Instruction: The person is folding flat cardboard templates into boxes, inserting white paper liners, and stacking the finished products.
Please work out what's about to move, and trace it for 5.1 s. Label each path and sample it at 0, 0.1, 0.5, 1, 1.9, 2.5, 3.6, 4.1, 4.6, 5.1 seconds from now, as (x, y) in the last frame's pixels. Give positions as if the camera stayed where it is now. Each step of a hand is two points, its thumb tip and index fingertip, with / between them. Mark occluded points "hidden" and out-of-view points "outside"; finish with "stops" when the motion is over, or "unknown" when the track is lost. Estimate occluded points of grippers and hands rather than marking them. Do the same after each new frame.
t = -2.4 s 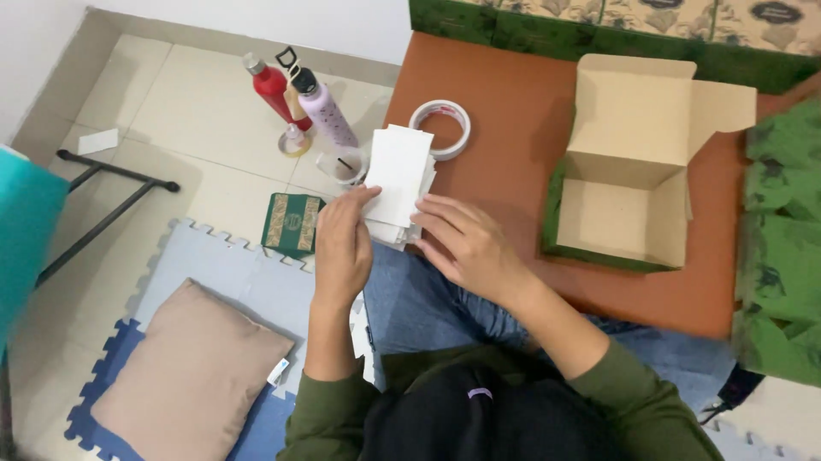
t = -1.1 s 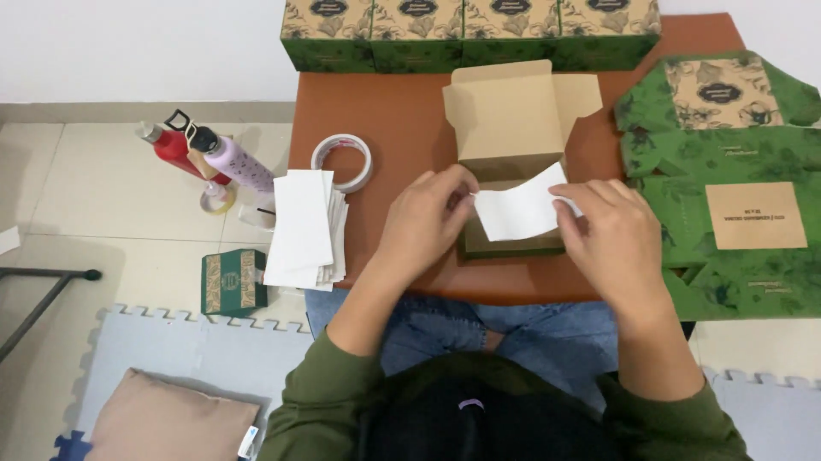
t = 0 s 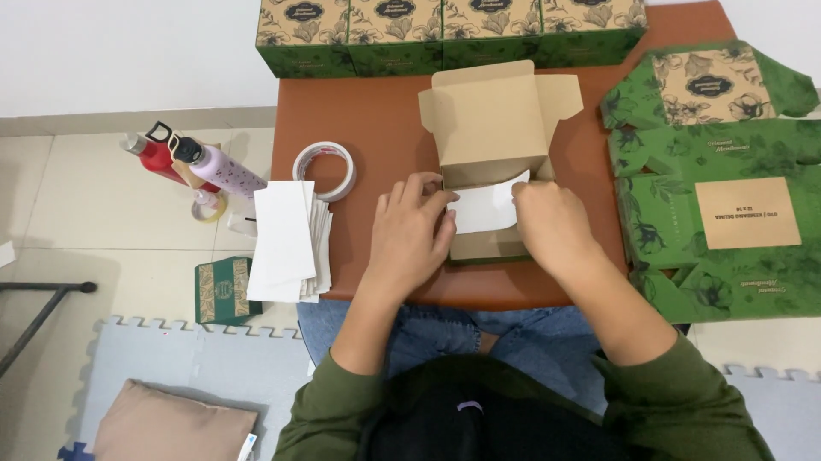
white paper liner: (488, 206) (482, 209) (485, 209) (499, 225) (499, 225) hidden hidden hidden hidden hidden
assembled green and tan floral box: (494, 177) (492, 176) (497, 176) (502, 175) (512, 212) (513, 211) (511, 208) (688, 65) outside outside
left hand: (450, 215)/(454, 203) (450, 220)/(455, 205) (448, 221)/(454, 194) (445, 129)/(410, 96) (438, 226)/(447, 170) (441, 251)/(459, 198) (461, 254)/(461, 252) (588, 129)/(599, 110) (652, 35)/(660, 24) (635, 47)/(651, 29)
right hand: (525, 200)/(522, 201) (526, 202)/(525, 208) (528, 185)/(547, 181) (585, 122)/(596, 75) (573, 220)/(559, 176) (580, 247)/(564, 208) (571, 256)/(560, 250) (730, 141)/(743, 128) (768, 31)/(778, 23) (756, 34)/outside

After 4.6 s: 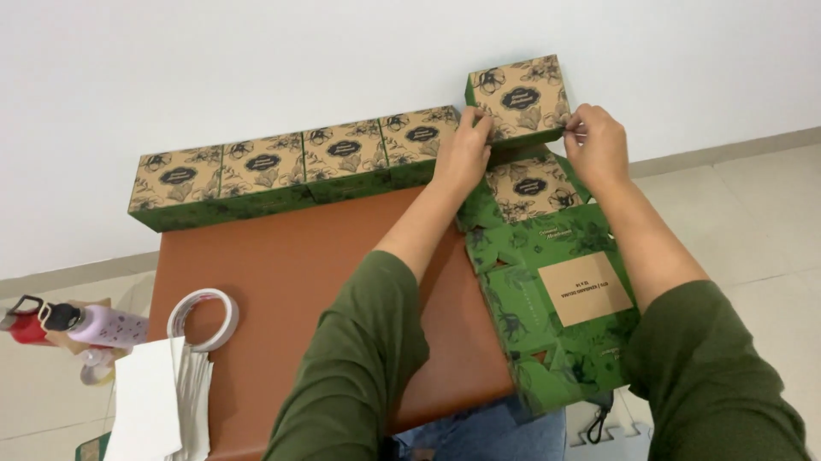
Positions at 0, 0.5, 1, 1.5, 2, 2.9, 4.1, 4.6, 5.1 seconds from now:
assembled green and tan floral box: (518, 102) (512, 110) (505, 118) (504, 120) (503, 117) (500, 118) (500, 130) stops
left hand: (486, 143)/(487, 136) (480, 150)/(488, 136) (476, 148)/(483, 141) (478, 141)/(481, 137) (489, 132)/(489, 130) (484, 137)/(489, 133) (532, 329)/(548, 295) (531, 338)/(549, 303) (534, 340)/(547, 301)
right hand: (570, 133)/(573, 129) (562, 136)/(553, 112) (564, 133)/(544, 117) (557, 130)/(541, 115) (556, 151)/(550, 147) (539, 152)/(553, 142) (590, 366)/(591, 324) (551, 403)/(556, 355) (545, 410)/(555, 357)

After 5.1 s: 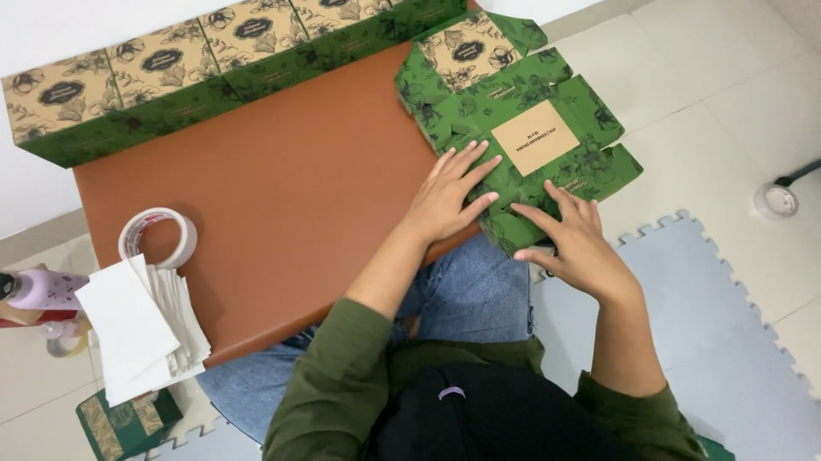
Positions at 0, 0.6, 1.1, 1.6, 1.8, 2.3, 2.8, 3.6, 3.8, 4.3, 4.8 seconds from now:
flat green and tan box template: (517, 123) (515, 125) (525, 92) (368, 182) (345, 235) (332, 224) (304, 207) (319, 194) (322, 195) (325, 218) (331, 217)
left hand: (494, 196)/(499, 160) (496, 207)/(496, 163) (443, 174)/(420, 125) (333, 320)/(297, 270) (318, 339)/(298, 297) (319, 359)/(319, 334) (284, 311)/(288, 303) (256, 292)/(233, 251) (258, 288)/(236, 250) (300, 341)/(278, 285) (249, 279)/(231, 273)
right hand: (516, 254)/(516, 208) (521, 236)/(512, 200) (643, 154)/(638, 149) (486, 227)/(476, 229) (443, 275)/(436, 275) (416, 288)/(425, 269) (382, 271)/(369, 270) (282, 302)/(265, 248) (286, 305)/(261, 255) (397, 301)/(373, 250) (396, 209)/(411, 174)

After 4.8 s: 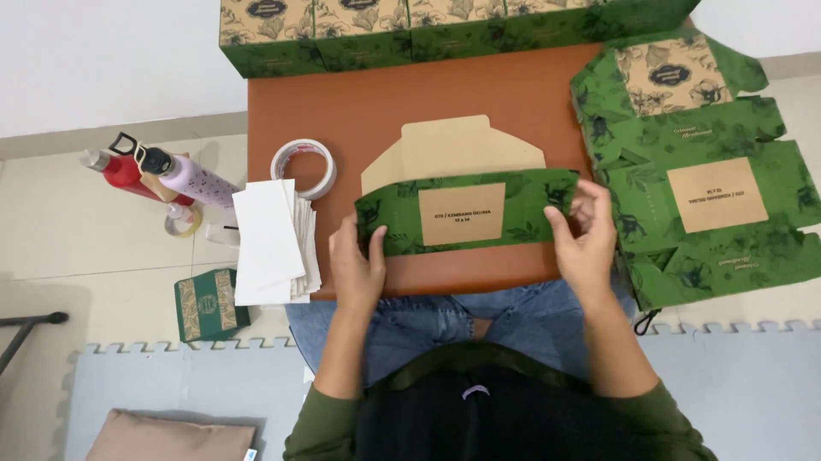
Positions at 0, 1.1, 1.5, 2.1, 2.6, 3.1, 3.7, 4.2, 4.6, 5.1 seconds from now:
flat green and tan box template: (462, 195) (448, 194) (463, 198) (448, 213) (445, 211) (451, 210) (442, 233) (439, 237) (439, 235) (455, 181)
left hand: (384, 229)/(372, 218) (373, 219)/(352, 190) (424, 245)/(408, 209) (454, 239)/(452, 198) (453, 238)/(451, 198) (463, 224)/(476, 211) (406, 276)/(424, 265) (411, 289)/(422, 273) (411, 285)/(423, 269) (490, 262)/(486, 239)
right hand: (539, 209)/(572, 179) (484, 207)/(485, 170) (481, 258)/(493, 227) (470, 244)/(491, 192) (467, 223)/(490, 184) (523, 223)/(533, 223) (507, 236)/(504, 225) (442, 230)/(448, 186) (446, 292)/(441, 190) (507, 102)/(514, 74)

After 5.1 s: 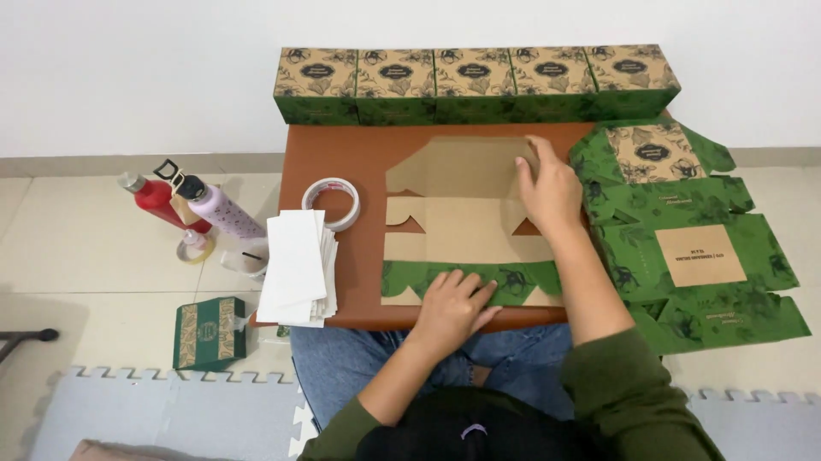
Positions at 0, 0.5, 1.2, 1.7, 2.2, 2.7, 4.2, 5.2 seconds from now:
flat green and tan box template: (470, 228) (458, 210) (469, 232) (469, 229) (468, 228) (469, 227) (458, 227) (453, 226)
left hand: (498, 306)/(496, 284) (460, 285)/(451, 241) (467, 328)/(474, 313) (493, 349)/(482, 297) (498, 299)/(489, 267) (502, 300)/(494, 251) (504, 302)/(487, 262) (503, 302)/(486, 262)
right hand: (521, 162)/(528, 140) (525, 272)/(513, 240) (553, 328)/(568, 301) (537, 342)/(555, 321) (521, 309)/(501, 285) (516, 307)/(530, 282) (499, 196)/(490, 182) (462, 155)/(484, 136)

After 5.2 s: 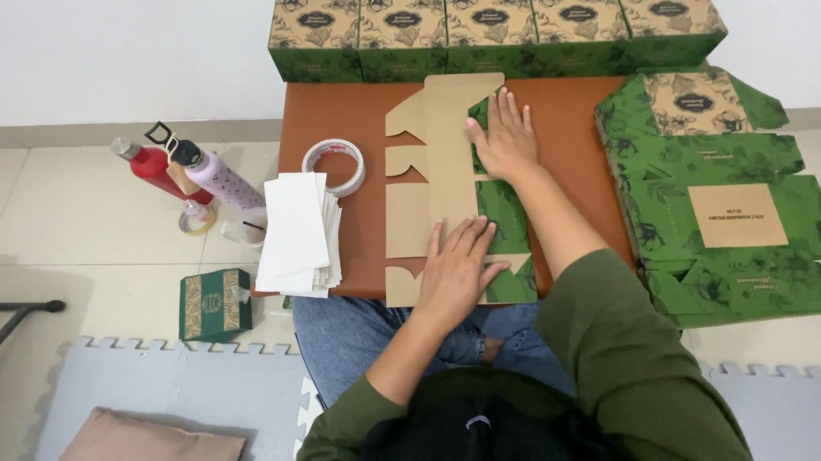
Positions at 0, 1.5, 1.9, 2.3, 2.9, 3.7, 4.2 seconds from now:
flat green and tan box template: (459, 192) (460, 194) (472, 192) (478, 188) (475, 184) stops
left hand: (509, 268)/(493, 227) (444, 293)/(440, 277) (454, 287)/(437, 267) (451, 286)/(445, 248) (445, 209)/(447, 183) (436, 173)/(439, 155) (445, 165)/(438, 129)
right hand: (470, 118)/(494, 99) (491, 317)/(505, 261) (466, 322)/(462, 273) (457, 321)/(465, 255) (456, 289)/(457, 245) stops

